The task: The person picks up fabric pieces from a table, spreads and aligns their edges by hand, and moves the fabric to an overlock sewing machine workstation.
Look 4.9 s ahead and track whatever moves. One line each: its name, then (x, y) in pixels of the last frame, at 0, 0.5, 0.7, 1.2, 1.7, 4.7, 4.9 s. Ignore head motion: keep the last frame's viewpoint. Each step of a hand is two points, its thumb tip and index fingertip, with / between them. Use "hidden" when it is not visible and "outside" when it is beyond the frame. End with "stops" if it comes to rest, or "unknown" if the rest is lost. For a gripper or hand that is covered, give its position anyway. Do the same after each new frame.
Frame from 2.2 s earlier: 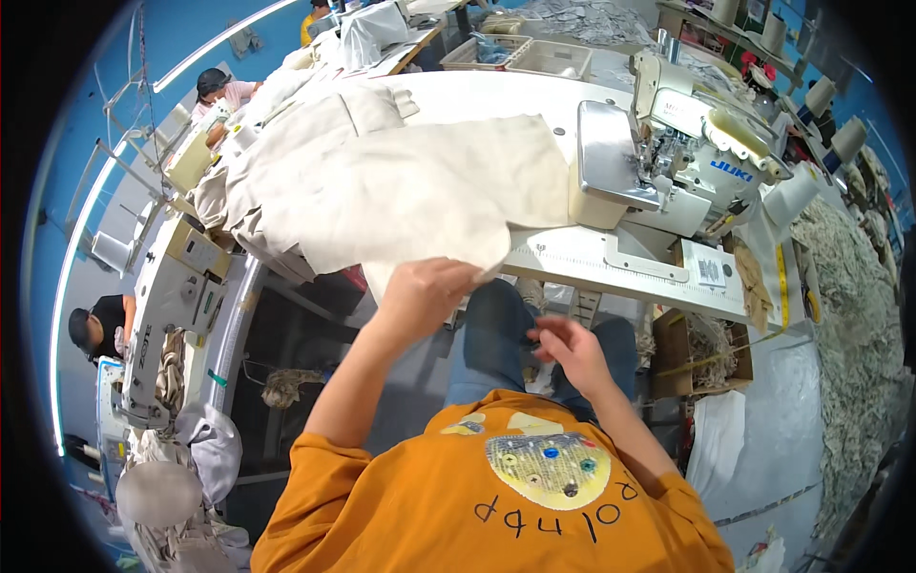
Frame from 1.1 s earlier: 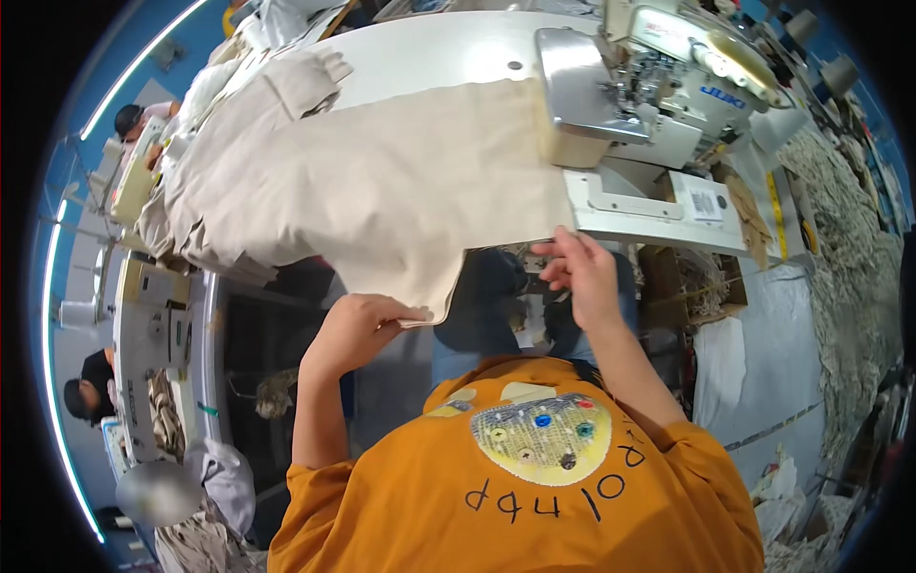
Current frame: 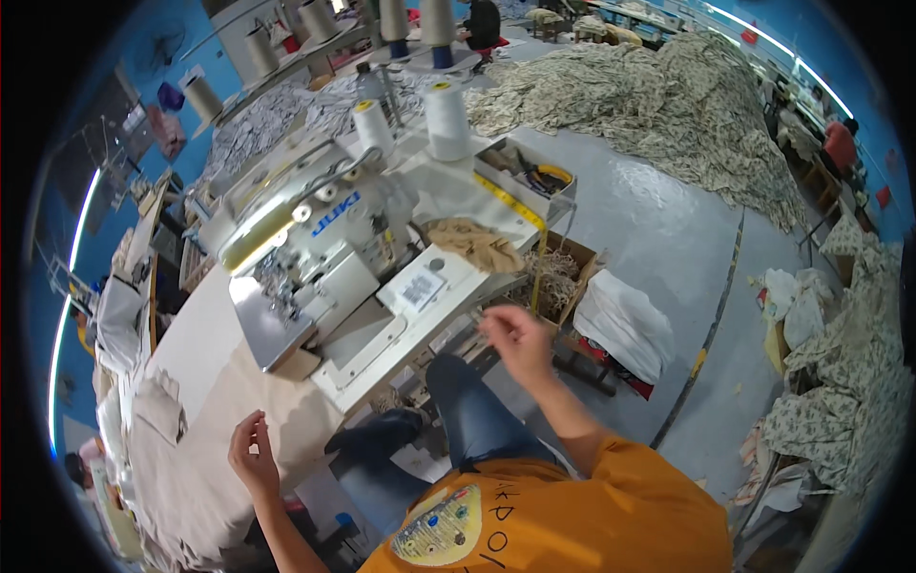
left hand: (263, 426)/(263, 417) (260, 412)/(260, 406) (258, 416)/(258, 410) (258, 421)/(257, 415) (270, 405)/(269, 398) unknown
right hand: (492, 321)/(489, 313) (541, 227)/(545, 213) (565, 227)/(571, 216) (580, 199)/(584, 186) (574, 240)/(582, 222) (358, 446)/(343, 449) (365, 452)/(347, 456)

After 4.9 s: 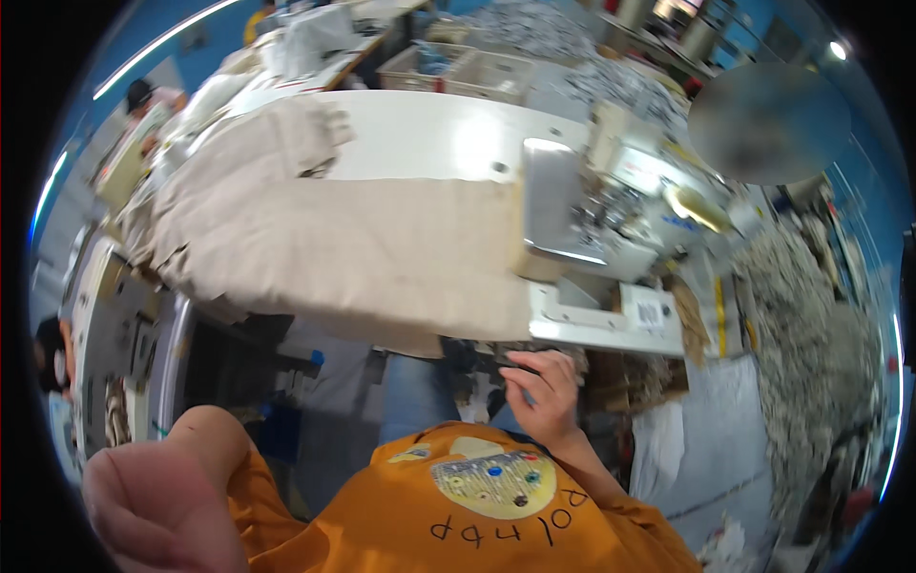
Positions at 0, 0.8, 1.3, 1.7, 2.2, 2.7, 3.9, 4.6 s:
beige fabric panel: (365, 251) (365, 251) (319, 213) (393, 222) (369, 212) stops
white cloth: (658, 447) (658, 447) (658, 447) (658, 447) (658, 447) (697, 460) (658, 433) (658, 433)
right hand: (517, 379)/(510, 371) (547, 406)/(550, 402) (598, 451)/(604, 445) (609, 481)/(616, 479) (580, 471)/(580, 469) (714, 505)/(710, 504) (562, 444)/(566, 432) (555, 421)/(556, 406)

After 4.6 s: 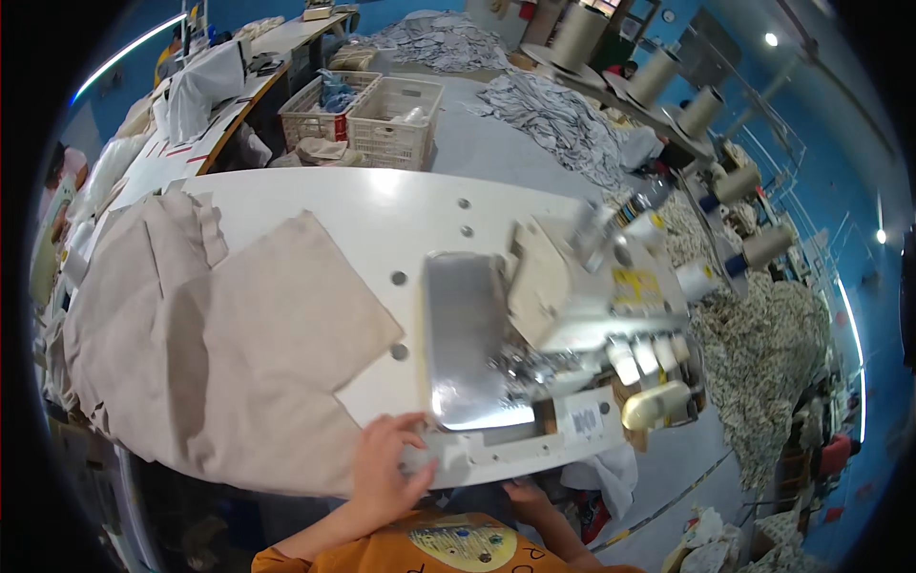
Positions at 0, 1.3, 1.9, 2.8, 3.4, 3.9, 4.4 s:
beige fabric panel: (258, 365) (168, 359) (154, 355) (57, 362) (120, 331) (81, 361) (81, 361)
left hand: (422, 459)/(412, 439) (166, 457)/(157, 462) (212, 458)/(207, 460) (77, 420)/(76, 397) (152, 501)/(145, 492) (177, 516)/(174, 506) (196, 522)/(196, 510)
right hand: (503, 498)/(501, 481) (260, 405)/(241, 361) (249, 320)/(249, 288) (118, 211)/(121, 205) (162, 266)/(155, 235) (176, 362)/(163, 336) (227, 413)/(213, 377)

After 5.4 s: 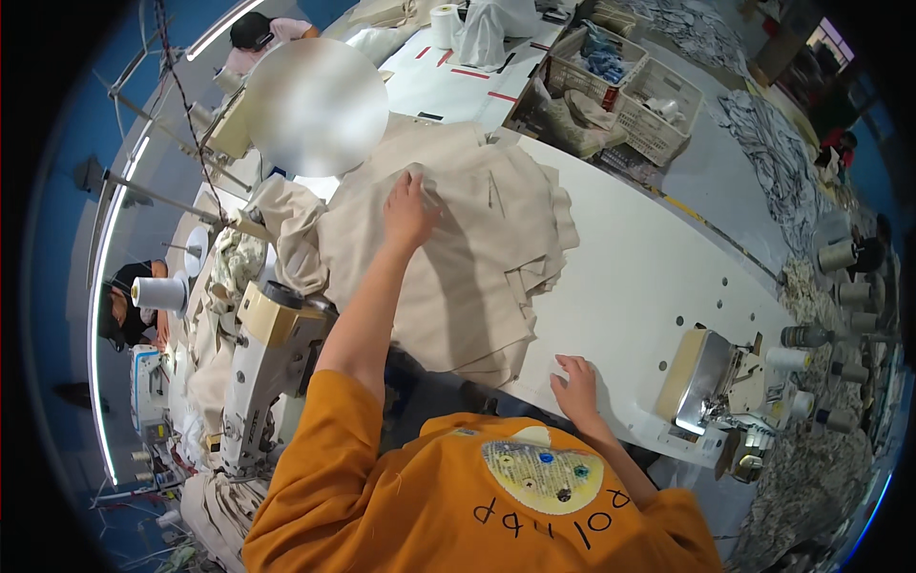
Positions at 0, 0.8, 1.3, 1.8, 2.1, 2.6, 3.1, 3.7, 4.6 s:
beige fabric panel: (437, 261) (440, 272) (428, 278) (454, 277) (444, 266) (415, 248) (434, 255) (440, 227) (440, 227)
stack of beige fabric pieces: (465, 244) (462, 256) (449, 264) (482, 266) (471, 256) (442, 238) (458, 248) (462, 231) (462, 231)
left hand: (434, 208)/(419, 174) (415, 236)/(363, 206) (440, 273)/(394, 236) (484, 282)/(464, 243) (477, 275)/(464, 238) (441, 259)/(433, 227) unknown
right hand: (554, 379)/(559, 359) (531, 237)/(563, 217) (511, 262)/(522, 245) (568, 300)/(586, 285) (566, 290)/(586, 278) (538, 262)/(556, 250) (542, 277)/(563, 279) (499, 473)/(509, 473) (452, 538)/(452, 537)

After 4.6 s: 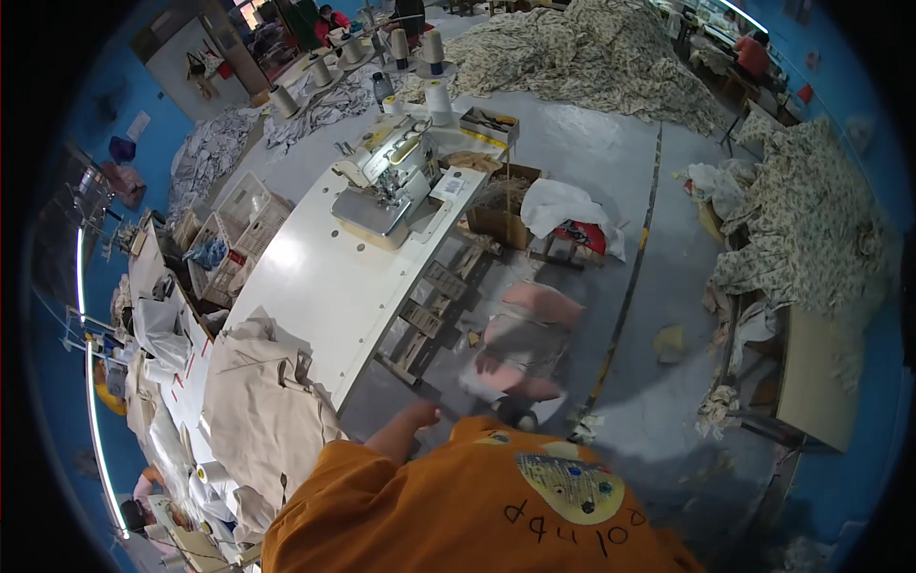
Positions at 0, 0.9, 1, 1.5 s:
wooden stool with pink cushion: (525, 341) (525, 317) (527, 317) hidden
left hand: (437, 418)/(438, 411) (407, 303)/(402, 278) (407, 303)/(403, 279) (397, 309)/(394, 298)
right hand: (593, 444)/(597, 442) (473, 306)/(479, 304) (473, 306)/(478, 304) (508, 271)/(508, 269)

